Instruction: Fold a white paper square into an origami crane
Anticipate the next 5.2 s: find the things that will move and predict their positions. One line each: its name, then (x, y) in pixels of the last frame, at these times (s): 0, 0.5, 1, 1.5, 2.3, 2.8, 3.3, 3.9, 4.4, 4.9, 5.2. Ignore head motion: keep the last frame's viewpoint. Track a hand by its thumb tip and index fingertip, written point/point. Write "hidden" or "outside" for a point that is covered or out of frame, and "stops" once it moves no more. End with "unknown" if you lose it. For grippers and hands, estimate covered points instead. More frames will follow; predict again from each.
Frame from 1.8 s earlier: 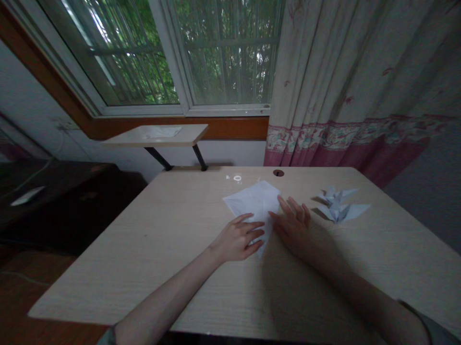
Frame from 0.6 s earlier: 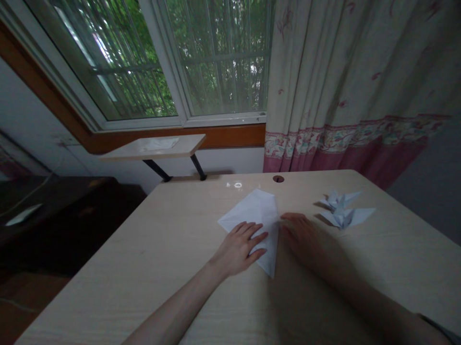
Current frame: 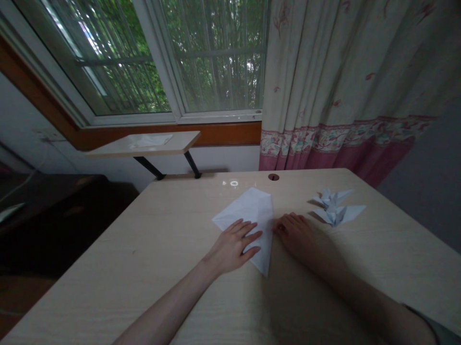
left hand: (259, 250)/(263, 235) (259, 248)/(264, 235) (259, 248)/(263, 235) (256, 244)/(263, 235) (257, 244)/(263, 236) (256, 243)/(264, 235) (255, 243)/(263, 236) stops
right hand: (281, 223)/(280, 230) (280, 226)/(278, 231) (281, 225)/(281, 232) (279, 227)/(279, 234) (275, 234)/(276, 240) (276, 244)/(275, 249) (275, 252)/(275, 258) (273, 266)/(279, 272) (273, 276)/(279, 279) (269, 267)/(273, 273) (275, 240)/(273, 248)

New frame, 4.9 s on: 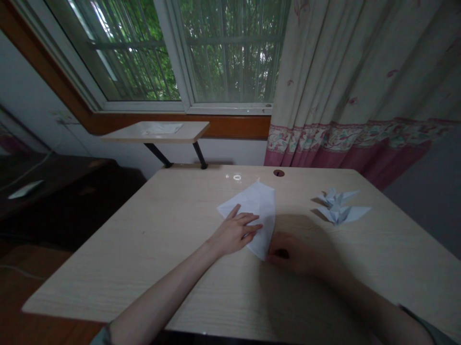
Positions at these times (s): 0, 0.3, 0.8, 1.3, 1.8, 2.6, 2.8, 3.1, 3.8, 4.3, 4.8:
left hand: (254, 234)/(264, 230) (254, 234)/(263, 231) (255, 234)/(263, 231) (260, 242)/(266, 239) (260, 242)/(263, 238) (252, 232)/(258, 227) (252, 230)/(253, 231) (254, 234)/(256, 234) (259, 236)/(260, 232) (248, 216)/(244, 223) (245, 213)/(241, 205)
right hand: (269, 257)/(272, 263) (277, 233)/(273, 240) (277, 226)/(275, 232) (277, 225)/(278, 234) (279, 226)/(265, 215) (277, 227)/(266, 220) (275, 229)/(270, 228) (275, 227)/(272, 231) (279, 220)/(276, 222) (279, 221)/(273, 220) (277, 223)/(269, 221)

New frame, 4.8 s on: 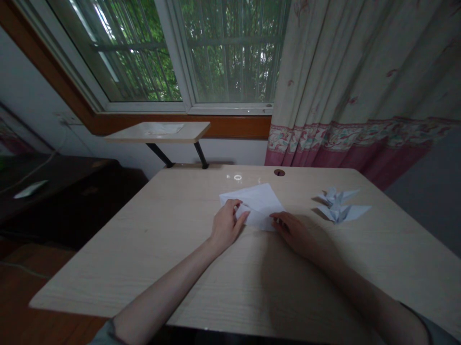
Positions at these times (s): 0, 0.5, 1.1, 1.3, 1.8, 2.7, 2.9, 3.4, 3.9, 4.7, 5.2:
folded white paper square: (256, 206) (255, 205) (256, 205) (257, 205) (260, 207) (267, 212) stops
left hand: (246, 212)/(241, 204) (246, 213)/(242, 202) (254, 225)/(266, 217) (254, 224)/(263, 216) (252, 222)/(257, 215) (254, 225)/(259, 215) (255, 226)/(260, 215) (250, 219)/(259, 211) (251, 222)/(258, 212) (254, 229)/(249, 229) (258, 238)/(246, 235)
right hand: (277, 222)/(269, 220) (276, 224)/(266, 218) (276, 225)/(265, 218) (276, 226)/(266, 219) (276, 229)/(269, 225) (275, 236)/(266, 230) (274, 235)/(264, 229) stops

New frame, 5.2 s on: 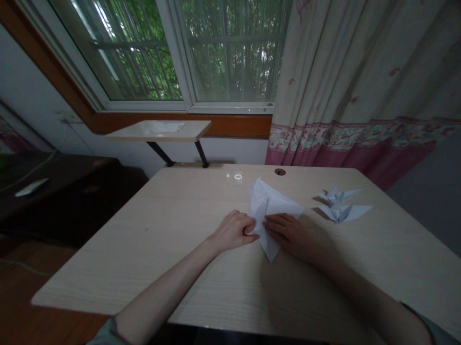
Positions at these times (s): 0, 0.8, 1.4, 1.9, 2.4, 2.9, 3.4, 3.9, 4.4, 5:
folded white paper square: (271, 212) (271, 212) (272, 211) (272, 211) (272, 211) (272, 211) (269, 211) (265, 210) (263, 210) (260, 207)
left hand: (259, 237)/(247, 234) (264, 253)/(249, 248) (266, 262)/(251, 252) (270, 260)/(252, 252) (266, 240)/(256, 242) (261, 230)/(260, 231) (259, 235)/(266, 228) (262, 234)/(262, 231) (263, 237)/(262, 235) (261, 229)/(263, 221)
right hand: (273, 232)/(262, 226) (272, 233)/(262, 225) (273, 232)/(263, 226) (273, 232)/(262, 226) (273, 231)/(262, 225) (274, 230)/(262, 224) (276, 228)/(264, 222) (276, 228)/(264, 223) (276, 228)/(264, 223) (280, 222)/(272, 215)

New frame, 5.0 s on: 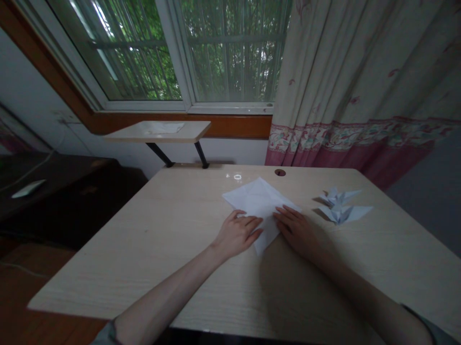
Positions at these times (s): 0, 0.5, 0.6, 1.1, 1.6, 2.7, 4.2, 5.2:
folded white paper square: (261, 208) (259, 203) (259, 203) (261, 201) (261, 198) (266, 203) (264, 205) (256, 209)
left hand: (261, 230)/(263, 222) (261, 231)/(256, 216) (263, 235)/(256, 216) (257, 227)/(257, 222) (249, 219)/(252, 217) (258, 225)/(259, 220) (256, 227)/(260, 218) (257, 232)/(260, 233)
right hand: (281, 223)/(273, 216) (277, 227)/(269, 219) (277, 229)/(269, 220) (275, 229)/(269, 220) (280, 223)/(273, 221) (288, 215)/(289, 205) (281, 224)/(271, 221) (278, 226)/(268, 221)

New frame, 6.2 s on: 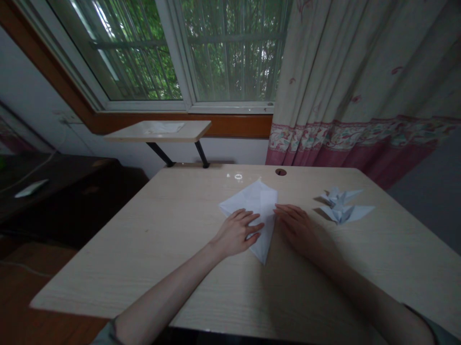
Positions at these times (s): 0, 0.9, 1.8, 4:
right hand: (283, 221)/(274, 213) (282, 221)/(281, 225) (281, 224)/(279, 227) unknown

